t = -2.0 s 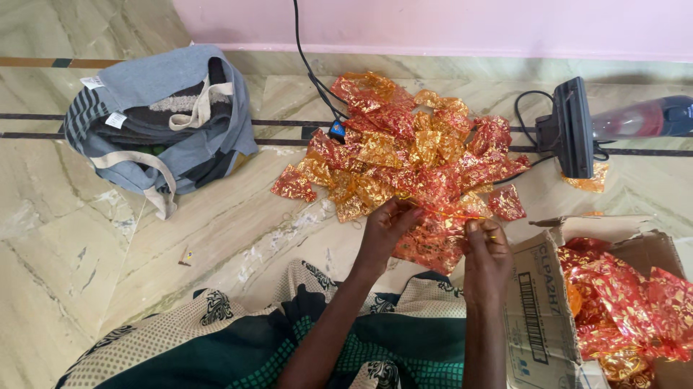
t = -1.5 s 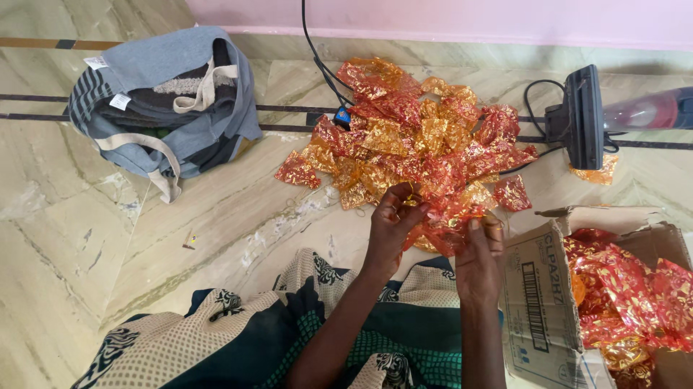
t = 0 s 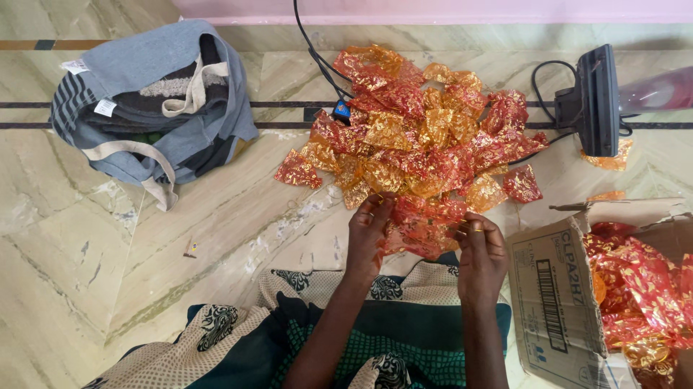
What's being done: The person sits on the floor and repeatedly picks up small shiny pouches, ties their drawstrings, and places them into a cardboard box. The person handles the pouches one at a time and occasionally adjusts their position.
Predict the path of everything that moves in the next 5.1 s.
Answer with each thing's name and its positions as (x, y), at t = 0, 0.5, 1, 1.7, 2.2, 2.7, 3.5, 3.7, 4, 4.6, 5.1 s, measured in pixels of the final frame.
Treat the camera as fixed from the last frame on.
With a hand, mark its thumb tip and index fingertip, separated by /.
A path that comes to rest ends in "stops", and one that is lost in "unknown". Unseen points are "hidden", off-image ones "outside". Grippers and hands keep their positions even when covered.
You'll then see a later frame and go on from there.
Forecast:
red and gold drawstring pouch: (422, 227) (442, 230) (445, 218) (365, 225) (441, 289) (677, 279) hidden hidden hidden hidden hidden
orange and gold drawstring pouch: hidden hidden hidden (441, 232) (441, 232) (441, 232) (441, 232) (441, 232) (441, 232) (418, 241) (428, 270)
cardboard box: (606, 294) (606, 294) (606, 294) (606, 294) (606, 294) (606, 294) (633, 306) (625, 303) stops
left hand: (388, 203)/(392, 198) (358, 195)/(371, 197) (347, 193)/(360, 196) (402, 223)/(409, 221) (455, 272)/(463, 271) (419, 244)/(427, 236) (402, 240)/(407, 230) (397, 245)/(402, 233) (391, 244)/(395, 231) (389, 242)/(392, 229) (429, 252)/(428, 239)
right hand: (477, 226)/(469, 217) (521, 222)/(506, 211) (523, 224)/(523, 206) (422, 271)/(438, 224) (450, 274)/(447, 252) (595, 256)/(623, 241) (579, 286)/(623, 260) (567, 311)/(583, 278) (535, 284)/(574, 260) (418, 237)/(421, 227) (449, 264)/(447, 250)

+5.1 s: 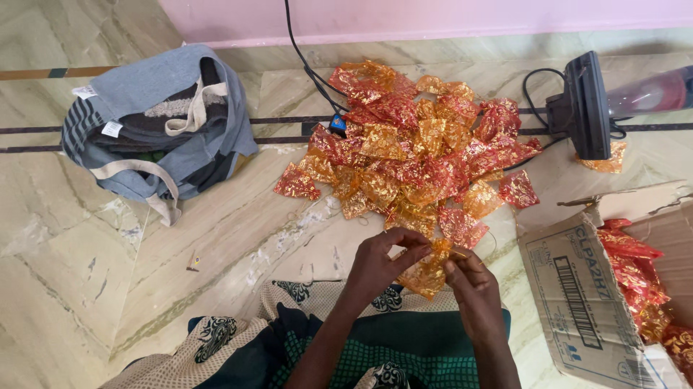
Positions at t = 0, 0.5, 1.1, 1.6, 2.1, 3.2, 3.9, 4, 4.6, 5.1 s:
orange and gold drawstring pouch: (427, 270) (433, 262) (443, 270) (436, 273) (444, 265) (433, 268) (437, 279) (437, 281) (429, 274) (439, 275)
left hand: (427, 253)/(425, 240) (413, 242)/(415, 233) (418, 246)/(418, 235) (416, 245)/(409, 239) (417, 251)/(412, 240) (434, 269)/(436, 241) (402, 244)/(406, 236) (407, 254)/(413, 242) (413, 251)/(412, 241) (415, 258)/(409, 250)
right hand: (449, 266)/(446, 252) (469, 258)/(465, 244) (476, 260)/(474, 246) (460, 269)/(470, 255) (477, 258)/(471, 248) (455, 274)/(462, 258) (484, 262)/(475, 242) (481, 264)/(472, 243) (474, 264)/(468, 248) (478, 266)/(474, 251)

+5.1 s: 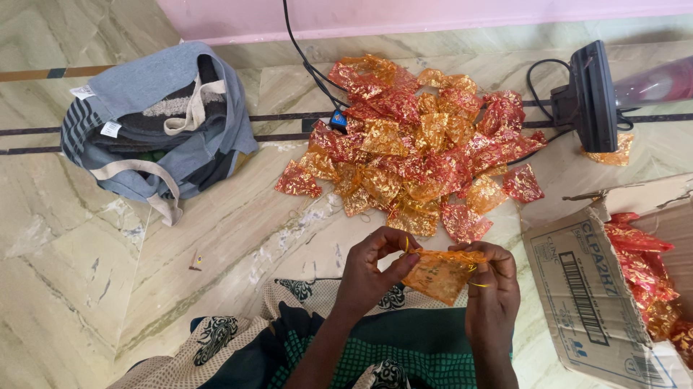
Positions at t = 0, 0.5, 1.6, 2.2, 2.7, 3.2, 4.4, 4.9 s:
orange and gold drawstring pouch: (440, 273) (426, 266) (417, 282) (437, 280) (438, 282) (441, 265) (426, 271) (429, 251)
left hand: (415, 256)/(410, 248) (410, 257)/(413, 239) (408, 273)/(421, 266) (411, 272)/(406, 261) (405, 264)/(405, 255) (409, 267)/(411, 254) (404, 259)/(400, 241) (404, 261)/(407, 256)
right hand: (481, 263)/(476, 249) (503, 260)/(512, 236) (439, 292)/(441, 272) (497, 265)/(458, 255) (448, 278)/(480, 242) (460, 274)/(480, 248) (476, 261)/(472, 241) (446, 264)/(454, 235)

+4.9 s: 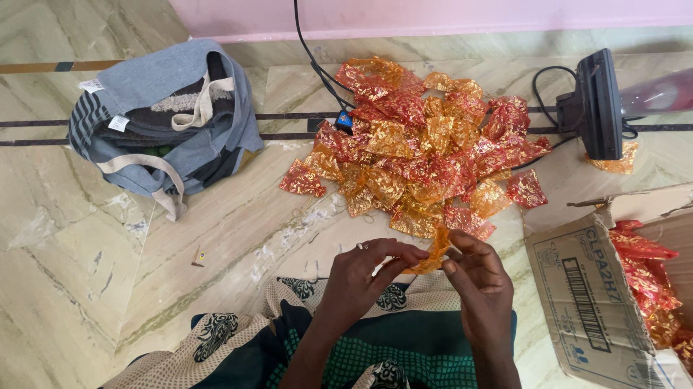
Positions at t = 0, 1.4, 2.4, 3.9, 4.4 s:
orange and gold drawstring pouch: (432, 253) (436, 254) (408, 253) (377, 305) (522, 261)
left hand: (408, 262)/(411, 257) (390, 250)/(395, 229) (348, 218)/(353, 210) (406, 252)/(410, 244) (433, 238)/(430, 211)
right hand: (449, 266)/(458, 238) (497, 251)/(508, 244) (525, 254)/(514, 244) (386, 302)/(383, 260) (551, 270)/(551, 255)

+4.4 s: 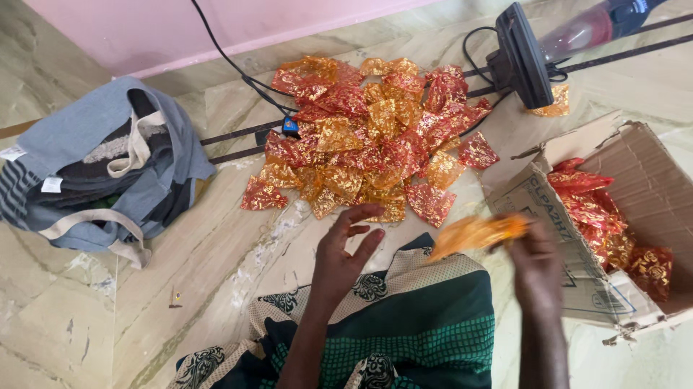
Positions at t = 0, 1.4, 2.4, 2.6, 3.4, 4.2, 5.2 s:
orange and gold drawstring pouch: (476, 233) hidden (588, 202) stops
orange and gold drawstring pouch: (338, 135) (342, 147) (320, 183) (353, 224) (378, 268) (388, 267) (381, 289)
left hand: (382, 233)/(374, 206) (302, 217)/(300, 204) (322, 217)/(315, 201) (361, 231)/(352, 209) (382, 247)/(380, 233) (365, 323)/(369, 297) (337, 252)/(344, 244)
right hand: (505, 236)/(502, 221) (359, 168)/(358, 165) (377, 194)/(371, 187) (383, 225)/(375, 216) (395, 270)/(406, 225) (409, 255)/(418, 242) (402, 262)/(400, 252)

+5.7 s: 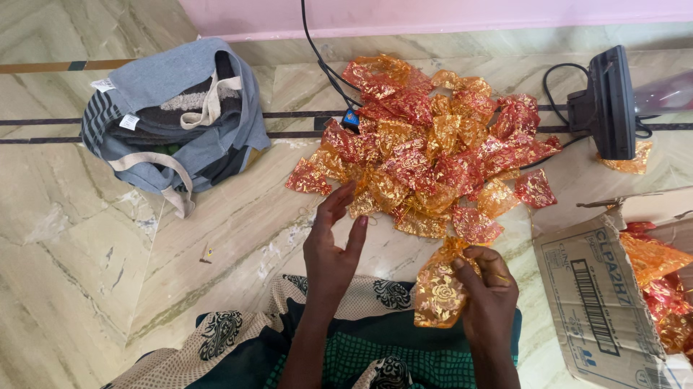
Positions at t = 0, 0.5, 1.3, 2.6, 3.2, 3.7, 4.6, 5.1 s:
orange and gold drawstring pouch: (441, 286) (433, 281) (438, 277) (441, 267) (451, 268) (433, 278) (440, 268) (454, 253)
left hand: (367, 220)/(351, 191) (440, 270)/(441, 238) (433, 272)/(420, 248) (421, 256)/(420, 246) (434, 272)/(420, 261) (428, 272)/(435, 259) (434, 267)/(433, 250) (426, 266)/(449, 221)
right hand: (458, 263)/(465, 253) (448, 280)/(471, 239) (458, 267)/(475, 237) (477, 264)/(473, 249) (484, 268)/(487, 248) (454, 279)/(458, 270) (451, 272)/(455, 252) (468, 269)/(494, 242)

